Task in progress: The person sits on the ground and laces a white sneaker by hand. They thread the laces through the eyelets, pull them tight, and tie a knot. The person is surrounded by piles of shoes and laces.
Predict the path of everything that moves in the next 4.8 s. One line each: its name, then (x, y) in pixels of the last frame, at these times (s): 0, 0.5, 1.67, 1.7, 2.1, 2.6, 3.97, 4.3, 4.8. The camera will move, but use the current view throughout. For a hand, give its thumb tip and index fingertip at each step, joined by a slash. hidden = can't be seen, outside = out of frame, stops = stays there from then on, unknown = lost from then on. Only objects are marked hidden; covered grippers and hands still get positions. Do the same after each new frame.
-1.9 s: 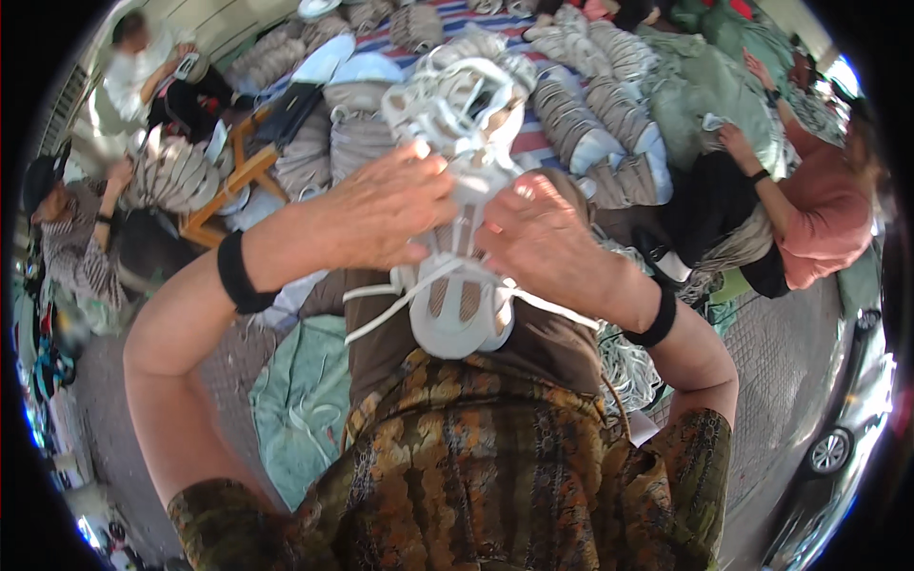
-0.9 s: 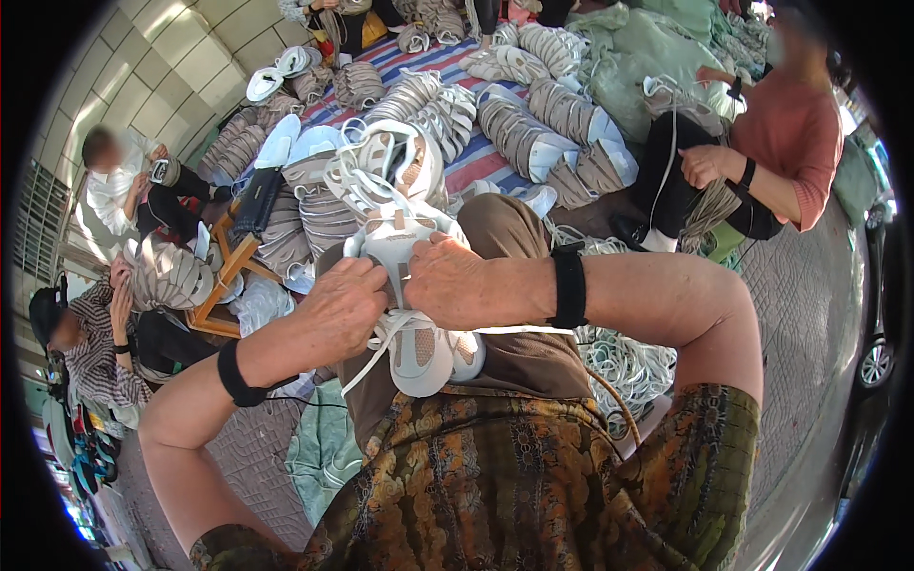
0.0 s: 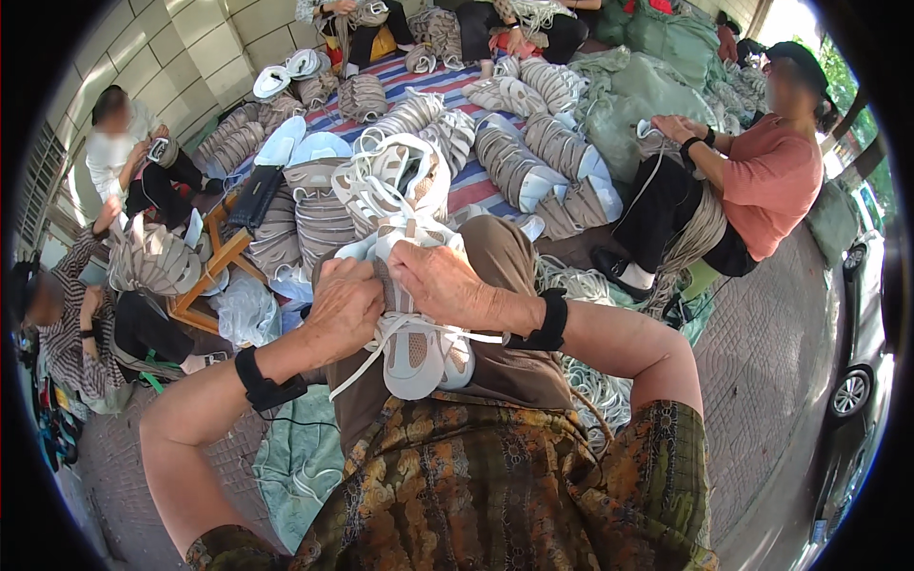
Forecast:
white shoelace: (411, 324) (415, 308) (406, 315) (410, 311) (410, 307) (415, 309) (406, 313) (369, 330) (387, 327)
left hand: (382, 302)/(377, 303) (405, 240)/(406, 250) (472, 204)/(468, 217) (467, 199)/(463, 212) (422, 232)/(425, 231) (432, 248)/(431, 244) (424, 364)/(432, 355) (430, 366)/(439, 355) (433, 367)/(442, 353)
right hand: (400, 270)/(398, 266) (421, 244)/(424, 243) (433, 278)/(428, 268) (437, 273)/(435, 264) (428, 254)/(421, 255) (435, 253)/(426, 252) (411, 274)/(418, 293) (385, 251)/(405, 255) (434, 247)/(440, 247)

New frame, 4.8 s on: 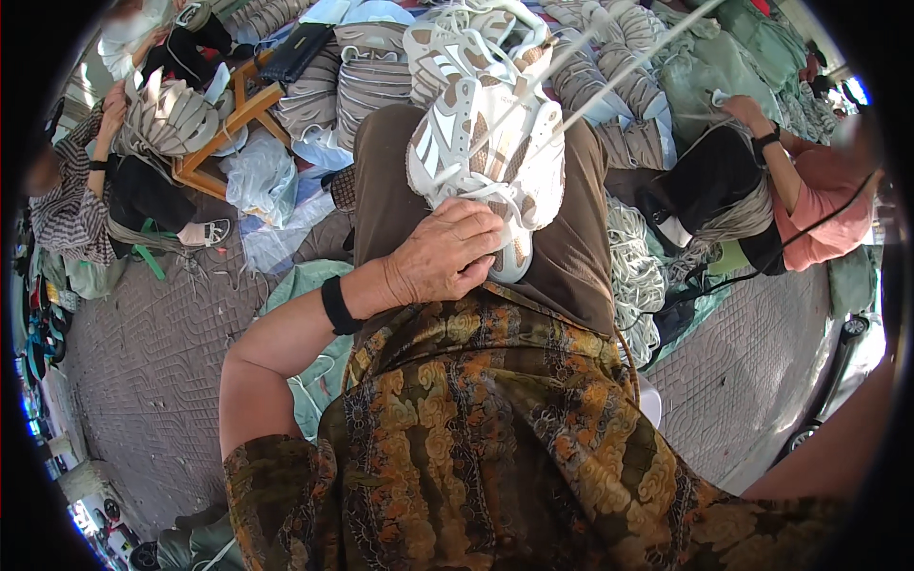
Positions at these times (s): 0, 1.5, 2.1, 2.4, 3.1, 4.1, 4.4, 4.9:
white shoelace: (488, 183) (485, 153) (489, 167) (488, 167) (492, 163) (477, 163) (486, 162) (494, 163)
left hand: (483, 255)/(501, 240) (221, 94)/(232, 90) (435, 202)/(459, 171) (428, 144)/(444, 119) (436, 127)/(436, 121) (328, 101)/(339, 95) (437, 170)/(436, 144) (456, 167)/(468, 152)
right hand: (567, 108)/(567, 111) (792, 131)/(788, 120) (535, 224)/(526, 194) (523, 228)/(518, 212) (540, 179)/(549, 171) (518, 194)/(519, 177) (544, 160)/(547, 146) (519, 155)/(523, 147)

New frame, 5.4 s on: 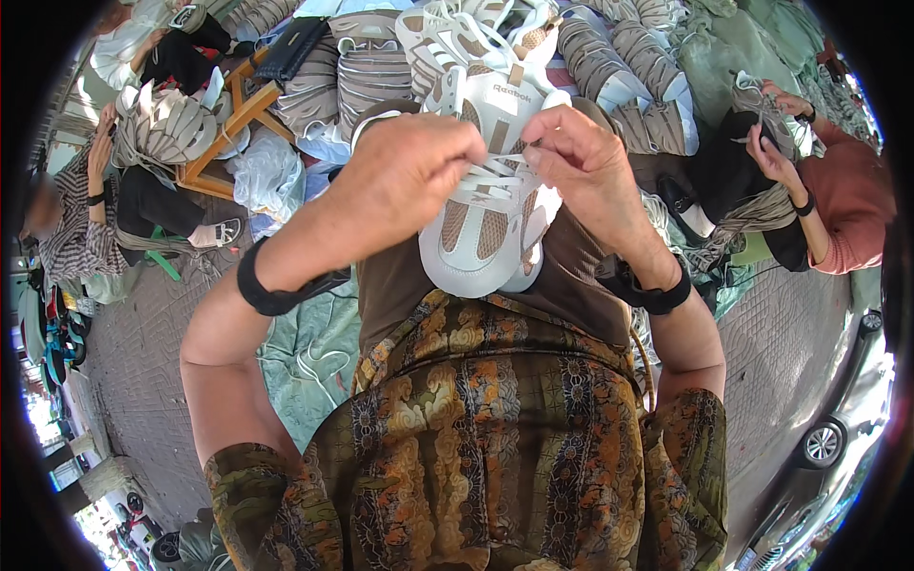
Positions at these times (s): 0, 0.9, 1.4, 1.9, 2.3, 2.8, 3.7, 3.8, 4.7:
white and beige sneaker upper: (488, 183) (501, 179) (503, 180) (490, 177) (496, 179) (499, 181) (496, 181) (496, 182) (506, 179)
white shoelace: (493, 174) (505, 171) (507, 170) (476, 163) (493, 175) (505, 175) (500, 174) (502, 172) (513, 165)
left hand: (458, 168)/(467, 157) (456, 141)/(495, 132) (448, 157)/(466, 140) (447, 175)/(460, 155) (470, 186)/(474, 158) (473, 171)/(479, 153) (464, 139)/(475, 129) (469, 145)/(479, 129) (477, 154)/(485, 128)
right hand: (528, 156)/(530, 148) (654, 164)/(664, 164) (651, 136)/(646, 126) (507, 184)/(507, 176) (531, 207)/(535, 201) (530, 168)/(530, 161) (551, 181)/(561, 170) (558, 173)/(566, 165) (645, 162)/(640, 145)

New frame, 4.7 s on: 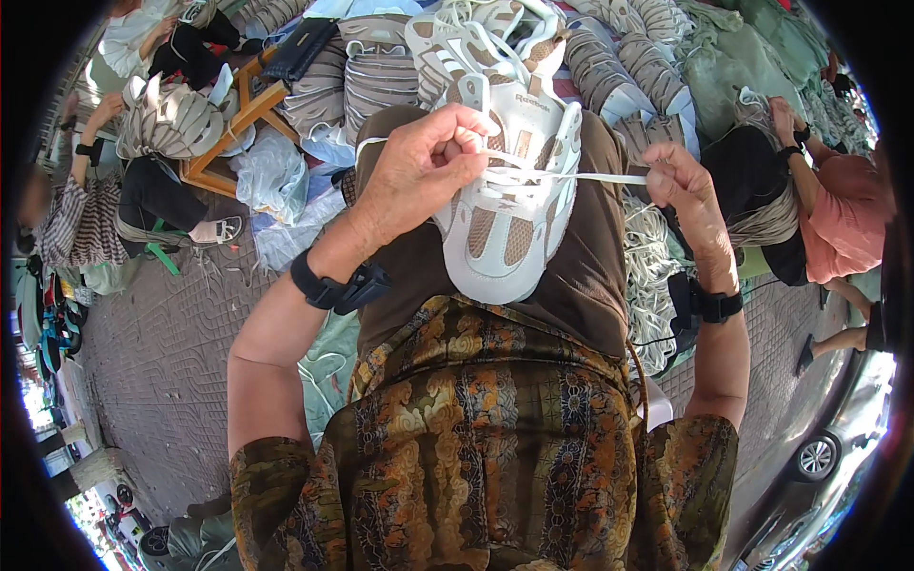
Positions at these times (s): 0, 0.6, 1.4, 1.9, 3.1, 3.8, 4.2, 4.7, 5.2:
white shoelace: (517, 176) (514, 179) (508, 184) (511, 189) (508, 197) (515, 198) (516, 195) (510, 197) (518, 209)
left hand: (483, 163)/(491, 138) (485, 146)/(485, 139) (479, 202)/(493, 186) (488, 195)/(494, 180) (482, 193)/(488, 177) (481, 206)/(475, 200) (506, 173)/(498, 164) (505, 182)/(497, 175) (514, 189)/(511, 179)
right hand: (647, 176)/(643, 159) (588, 205)/(586, 196) (538, 203)/(534, 183) (542, 219)/(541, 199) (547, 226)/(547, 215) (549, 220)/(549, 215) (541, 226)/(539, 210) (521, 223)/(528, 214) (558, 233)/(558, 219)

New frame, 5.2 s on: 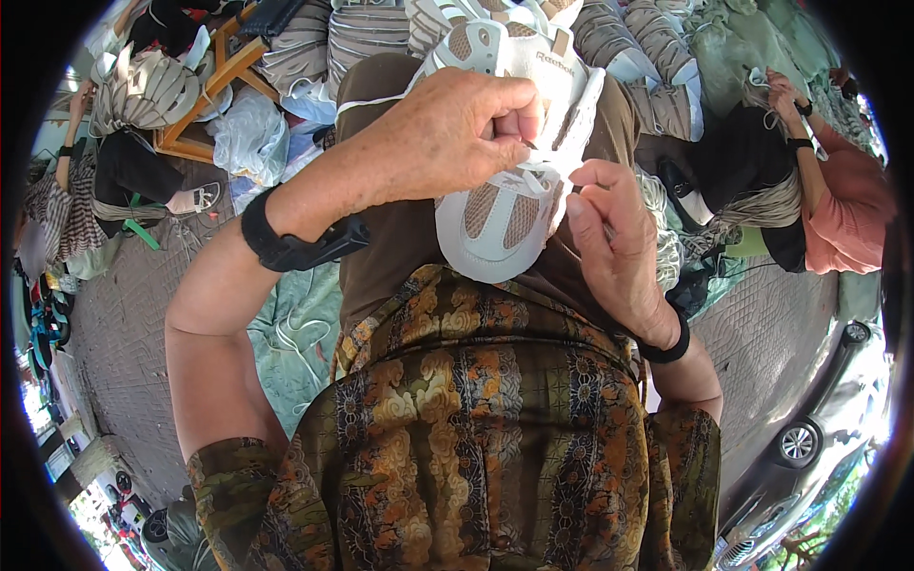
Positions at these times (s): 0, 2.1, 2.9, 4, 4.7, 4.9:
white and beige sneaker upper: (510, 157) (491, 144) (492, 142) (497, 143) (484, 138) (481, 137)
white shoelace: (526, 168) (492, 133) (498, 134) (508, 138) (491, 125) (486, 126)
left hand: (523, 146)/(519, 134) (495, 82)/(492, 71) (482, 57)/(504, 32) (469, 97)/(489, 82) (201, 114)/(206, 105) (164, 156)/(164, 148)
right hand: (570, 199)/(571, 183) (538, 195)/(536, 178) (573, 157)/(576, 153) (700, 198)/(698, 185) (741, 264)/(740, 256) (750, 303)/(751, 296)

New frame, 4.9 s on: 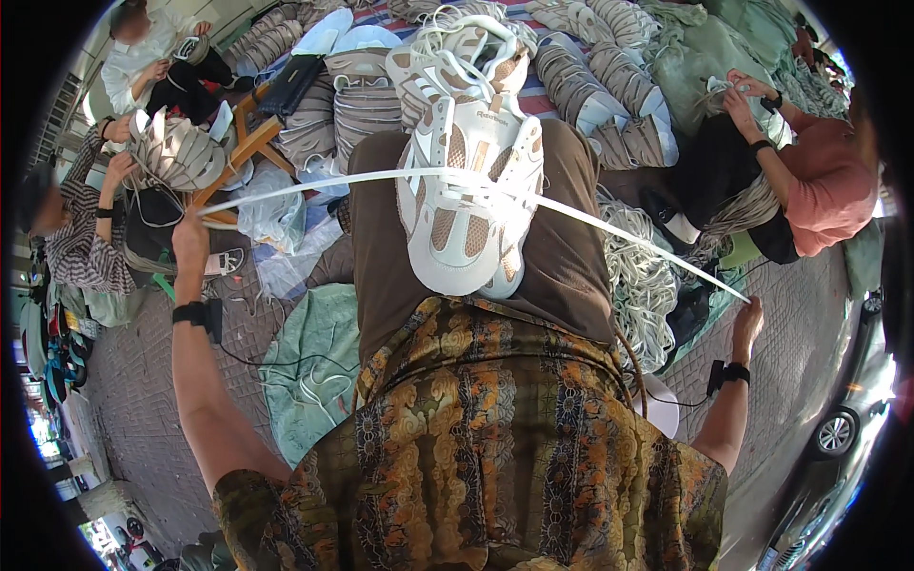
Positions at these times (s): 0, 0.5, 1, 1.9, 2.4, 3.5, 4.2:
white shoelace: (468, 186) (471, 187) (471, 188) (472, 193) (473, 196) (467, 197) (469, 210)
left hand: (196, 217)/(196, 210) (162, 283)/(163, 278) (170, 317)/(167, 311) (276, 208)/(280, 198) (422, 162)/(438, 148) (434, 147)/(465, 120) (426, 183)/(430, 165)
right hand: (748, 304)/(748, 297) (772, 346)/(776, 339) (569, 196)/(566, 193) (533, 182)/(525, 181) (544, 190)/(533, 187) (557, 160)/(551, 144) (521, 214)/(526, 192)

